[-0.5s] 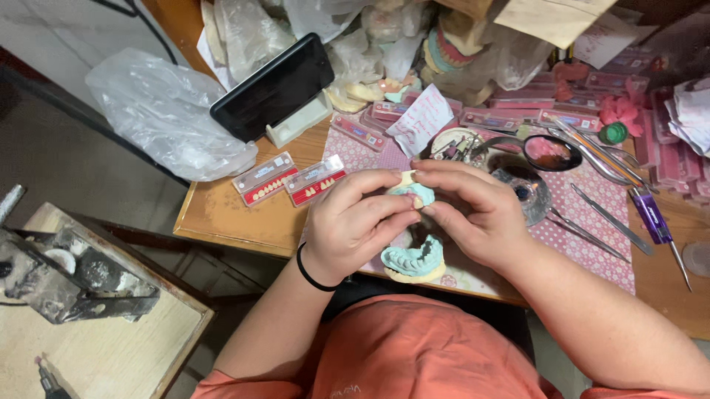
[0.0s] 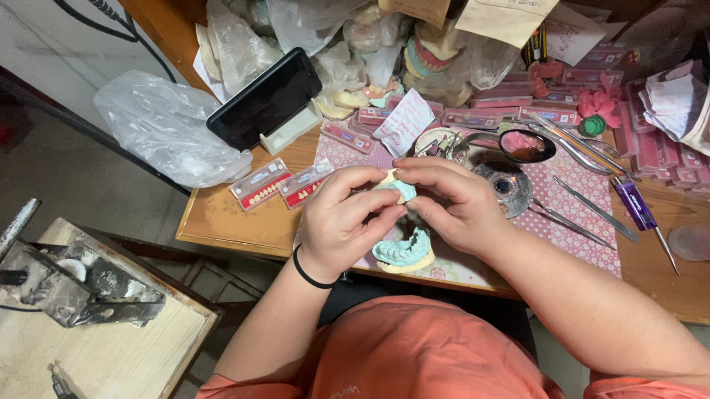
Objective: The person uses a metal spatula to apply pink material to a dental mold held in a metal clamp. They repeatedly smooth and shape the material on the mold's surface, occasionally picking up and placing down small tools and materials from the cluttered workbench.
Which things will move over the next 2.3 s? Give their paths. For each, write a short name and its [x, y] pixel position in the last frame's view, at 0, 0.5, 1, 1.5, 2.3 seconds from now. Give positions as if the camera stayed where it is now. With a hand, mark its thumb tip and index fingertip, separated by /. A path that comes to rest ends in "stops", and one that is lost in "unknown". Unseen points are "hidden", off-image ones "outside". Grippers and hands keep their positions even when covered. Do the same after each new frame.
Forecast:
blue dental mold in hinged metal clamp: [398, 193] [395, 198] [394, 197] [395, 200] [396, 226]
left hand: [398, 201]/[399, 195] [397, 204]/[397, 202] [397, 204]/[402, 201] [400, 300]/[384, 175] [404, 263]/[393, 199]
right hand: [405, 198]/[398, 176] [402, 202]/[397, 179] [402, 203]/[397, 180] [407, 205]/[399, 179] [417, 261]/[402, 201]

